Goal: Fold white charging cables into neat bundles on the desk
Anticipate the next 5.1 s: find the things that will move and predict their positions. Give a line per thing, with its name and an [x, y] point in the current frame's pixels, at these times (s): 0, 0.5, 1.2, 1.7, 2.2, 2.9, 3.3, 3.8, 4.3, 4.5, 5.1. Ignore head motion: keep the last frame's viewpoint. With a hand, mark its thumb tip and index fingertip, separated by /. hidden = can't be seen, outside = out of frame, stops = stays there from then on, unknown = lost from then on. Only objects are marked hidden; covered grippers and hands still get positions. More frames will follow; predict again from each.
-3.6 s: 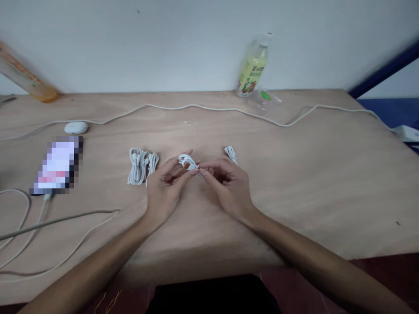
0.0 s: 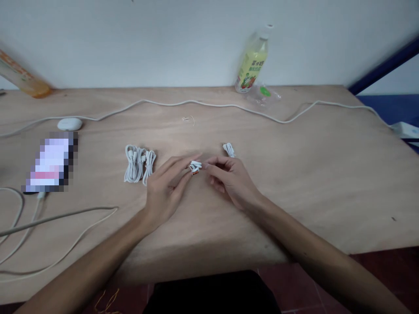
folded white charging cable: [195, 167] [200, 174] [196, 172] [192, 164] [196, 168] [198, 169] [197, 169] [196, 169] [196, 172] [194, 171] [193, 172]
left hand: [193, 171]/[204, 157] [191, 174]/[208, 166] [192, 173]/[202, 167] [193, 170]/[196, 163] [197, 173]/[199, 166] [201, 174]/[201, 169] [202, 170]/[203, 164] [201, 167]/[203, 159] [203, 168]/[207, 163] [201, 167]/[202, 163] [199, 166]/[200, 162]
right hand: [197, 165]/[200, 171] [196, 166]/[201, 173] [200, 167]/[201, 173] [201, 160]/[201, 169] [197, 168]/[203, 172] [199, 169]/[204, 179] [196, 166]/[205, 172] [200, 164]/[203, 170] [196, 175]/[202, 178] [196, 170]/[201, 174] [200, 170]/[195, 173]

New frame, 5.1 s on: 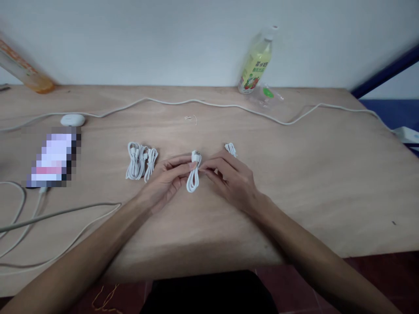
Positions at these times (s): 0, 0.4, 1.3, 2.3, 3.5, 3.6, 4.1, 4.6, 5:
folded white charging cable: [194, 171] [195, 162] [200, 173] [197, 163] [208, 199] [209, 202] [207, 188] [188, 165] [193, 166]
white twist tie: [198, 168] [200, 163] [200, 164] [203, 167] [199, 194] [201, 197] [224, 155] [204, 159] [199, 163]
left hand: [201, 164]/[202, 161] [201, 167]/[192, 162] [195, 177]/[201, 172] [204, 169]/[193, 158] [214, 208]/[215, 160] [214, 211]/[218, 163] [212, 193]/[209, 156] [194, 164]/[184, 152] [192, 163]/[195, 171]
right hand: [202, 168]/[197, 171] [203, 164]/[201, 167] [204, 167]/[199, 172] [204, 165]/[202, 169] [193, 191]/[197, 193] [194, 191]/[198, 195] [218, 151]/[220, 157] [210, 155]/[212, 160] [205, 162]/[201, 164]

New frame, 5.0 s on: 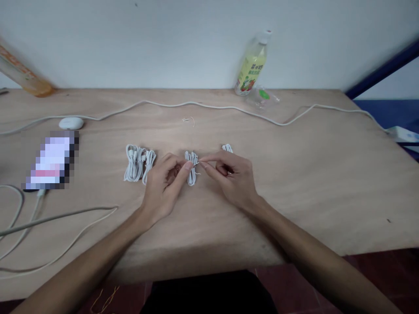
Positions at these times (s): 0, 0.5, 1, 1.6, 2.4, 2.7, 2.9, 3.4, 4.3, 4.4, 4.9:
left hand: [190, 164]/[193, 172] [191, 171]/[197, 173] [193, 175]/[196, 179] [196, 168]/[195, 180] [198, 167]/[193, 179] [201, 169]/[193, 179] [200, 168]/[192, 179] [200, 168]/[194, 179] [201, 165]/[194, 176] [200, 166]/[194, 177] [172, 153]/[169, 153]
right hand: [203, 163]/[199, 165] [197, 163]/[201, 173] [193, 165]/[201, 176] [196, 168]/[200, 176] [198, 169]/[196, 177] [202, 169]/[193, 174] [199, 170]/[193, 171] [200, 167]/[202, 177] [202, 168]/[196, 172] [202, 168]/[197, 173] [204, 167]/[200, 173]

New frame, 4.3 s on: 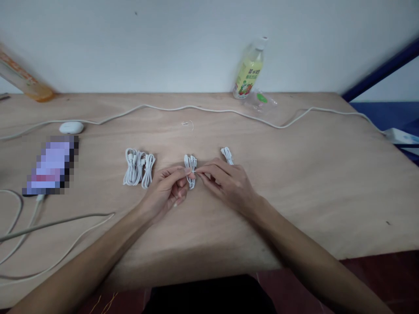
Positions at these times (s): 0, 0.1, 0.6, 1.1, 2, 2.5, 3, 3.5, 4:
left hand: [199, 169]/[193, 180] [198, 170]/[192, 180] [171, 157]/[167, 157] [115, 138]/[96, 140] [194, 170]/[196, 176] [197, 171]/[194, 180] [195, 175]/[189, 188] [188, 166]/[184, 177] [196, 169]/[187, 181]
right hand: [201, 172]/[195, 176] [200, 172]/[196, 176] [202, 171]/[198, 177] [203, 170]/[200, 178] [201, 169]/[198, 175] [199, 171]/[194, 173] [201, 174]/[196, 179] [192, 179]/[191, 180] [194, 183]/[190, 184]

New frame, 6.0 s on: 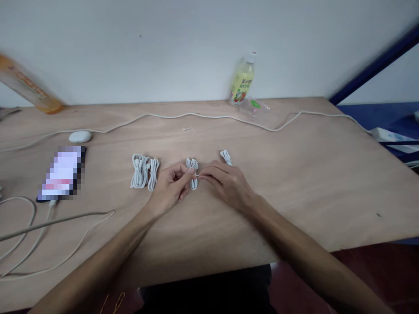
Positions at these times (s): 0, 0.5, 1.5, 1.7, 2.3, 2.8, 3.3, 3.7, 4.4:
right hand: [200, 176]/[197, 181] [201, 174]/[195, 177] [200, 173]/[197, 178] [201, 172]/[199, 180] [197, 177]/[193, 179] [198, 177]/[195, 181] [199, 177]/[192, 180] [202, 173]/[193, 177] [198, 171]/[197, 173]

